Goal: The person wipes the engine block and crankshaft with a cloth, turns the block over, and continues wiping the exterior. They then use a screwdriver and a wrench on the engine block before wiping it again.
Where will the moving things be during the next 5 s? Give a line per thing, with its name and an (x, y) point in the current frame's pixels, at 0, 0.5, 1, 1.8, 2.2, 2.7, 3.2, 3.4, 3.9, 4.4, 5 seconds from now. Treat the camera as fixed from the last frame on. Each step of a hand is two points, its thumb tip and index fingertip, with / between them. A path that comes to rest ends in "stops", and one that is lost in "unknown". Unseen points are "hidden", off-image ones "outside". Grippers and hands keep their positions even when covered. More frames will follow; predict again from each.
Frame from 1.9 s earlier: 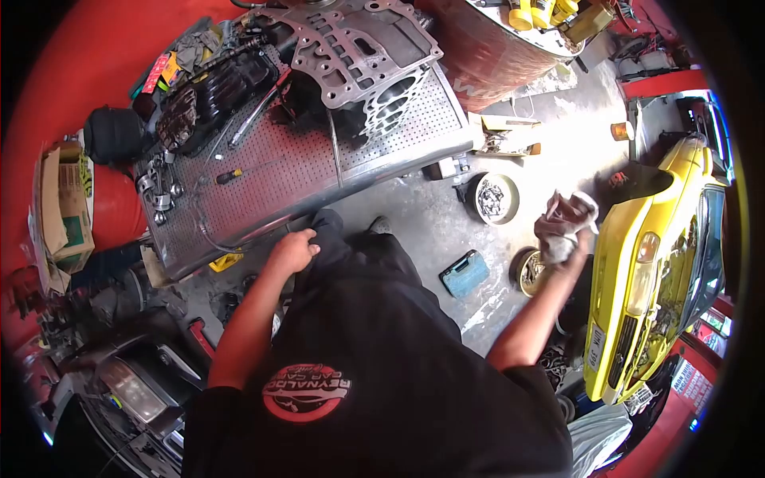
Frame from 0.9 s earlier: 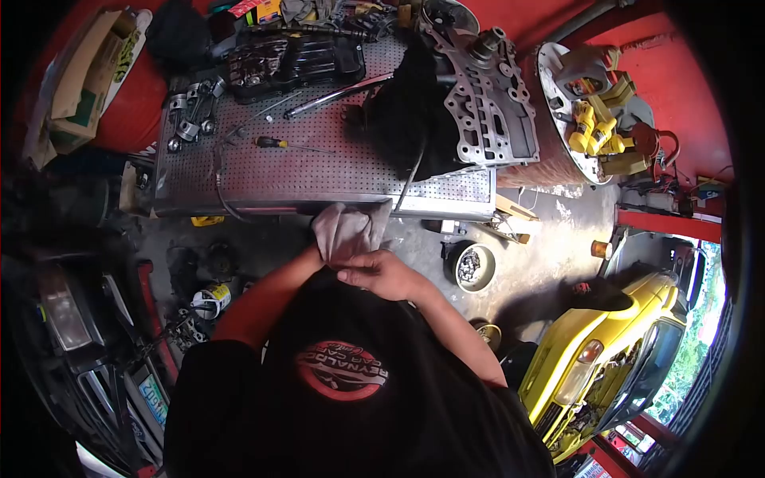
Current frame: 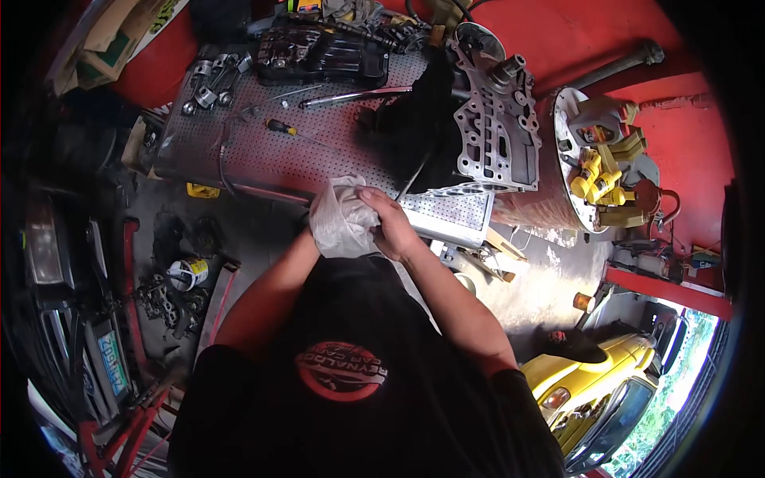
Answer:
grey-white cloth rag: (343, 219) (314, 159) (366, 107) (379, 138) (372, 103) (366, 103) (368, 131) (366, 123) (372, 118) (369, 128) (378, 152)
left hand: (367, 222)/(369, 196) (337, 178)/(336, 171) (388, 140)/(383, 140) (391, 181)/(389, 174) (362, 115)/(360, 115) (360, 115)/(350, 117) (358, 122)/(352, 129) (351, 126)/(358, 129) (396, 151)/(394, 140) (406, 166)/(410, 153) (415, 196)/(419, 180)
right hand: (366, 188)/(351, 191) (338, 156)/(335, 169) (387, 14)/(391, 11) (371, 21)/(372, 23) (372, 22)/(373, 22) (376, 18)/(376, 20) (371, 22)/(372, 25) (374, 22)/(373, 25) (377, 22)/(374, 26) (372, 26)/(371, 27) (372, 28)/(372, 29)

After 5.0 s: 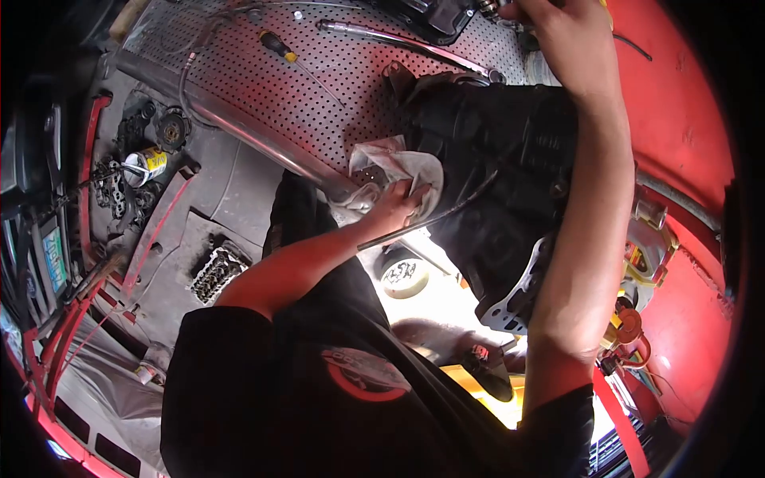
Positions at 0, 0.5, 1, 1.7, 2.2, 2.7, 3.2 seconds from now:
grey-white cloth rag: (388, 173) (384, 172) (378, 170) (381, 185) (394, 193) (376, 75) (374, 65)
left hand: (412, 212)/(427, 197) (420, 194)/(430, 185) (428, 192)/(441, 172) (430, 183)/(442, 162) (435, 185)/(447, 167) (360, 106)/(366, 92) (297, 73)/(302, 70)

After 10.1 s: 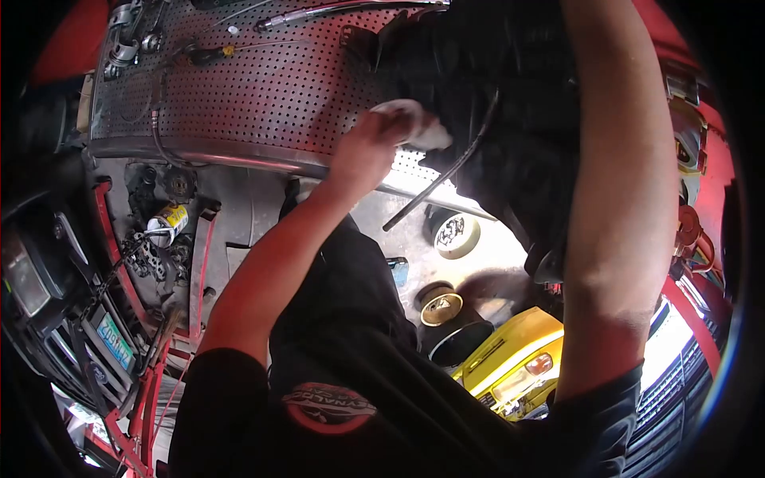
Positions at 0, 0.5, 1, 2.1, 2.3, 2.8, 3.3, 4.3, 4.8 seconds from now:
grey-white cloth rag: hidden (366, 201) hidden (443, 202) (445, 149) (417, 202) (419, 211) (453, 98) (439, 112)

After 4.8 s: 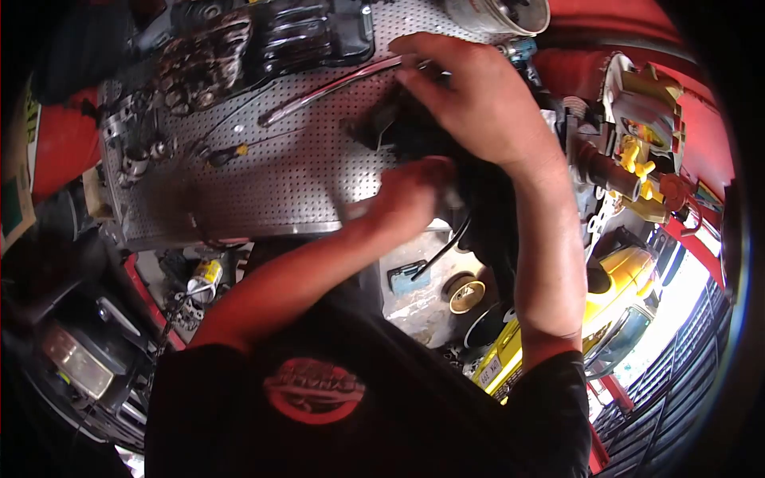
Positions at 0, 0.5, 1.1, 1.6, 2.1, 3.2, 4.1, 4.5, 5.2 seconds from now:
grey-white cloth rag: (436, 201) (324, 200) (311, 184) (311, 184) (311, 184) (311, 184) (311, 184) (311, 184) (305, 196)
screwdriver with black and yellow handle: (247, 148) (247, 148) (244, 146) (281, 127) (392, 48) (444, 51) (448, 61) (339, 84) (239, 198)
left hand: (430, 185)/(440, 177) (323, 192)/(323, 177) (269, 144)/(269, 134) (280, 136)/(288, 117) (405, 53)/(420, 49) (452, 59)/(465, 57) (462, 67)/(463, 66) (353, 82)/(341, 93) (240, 204)/(238, 203)
right hand: (409, 74)/(404, 51) (422, 45)/(416, 25) (393, 167)/(389, 127) (482, 157)/(481, 126) (524, 133)/(516, 115) (548, 122)/(546, 104) (551, 126)/(549, 106) (500, 175)/(488, 143) (314, 220)/(308, 195)

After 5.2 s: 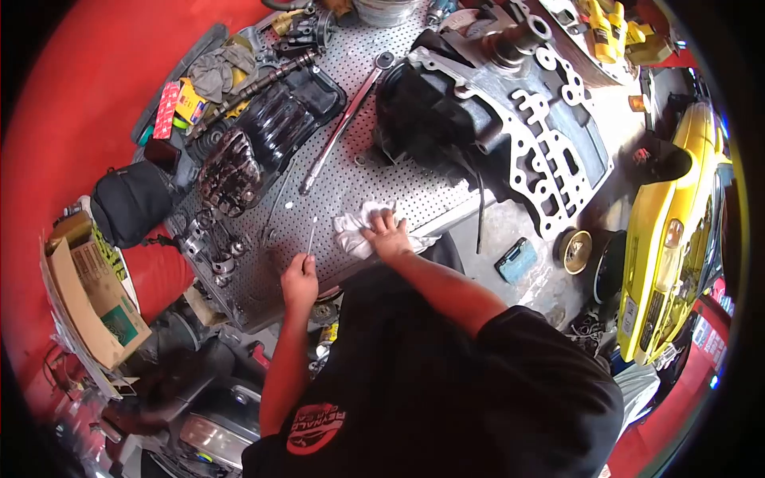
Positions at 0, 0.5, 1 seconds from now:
grey-white cloth rag: (362, 229) (501, 257) (579, 151)
screwdriver with black and yellow handle: (308, 253) (295, 165) outside
left hand: (309, 256)/(308, 257) (298, 177)/(291, 165) outside
right hand: (379, 245)/(365, 228) (511, 273)/(520, 259) (584, 162)/(582, 150)

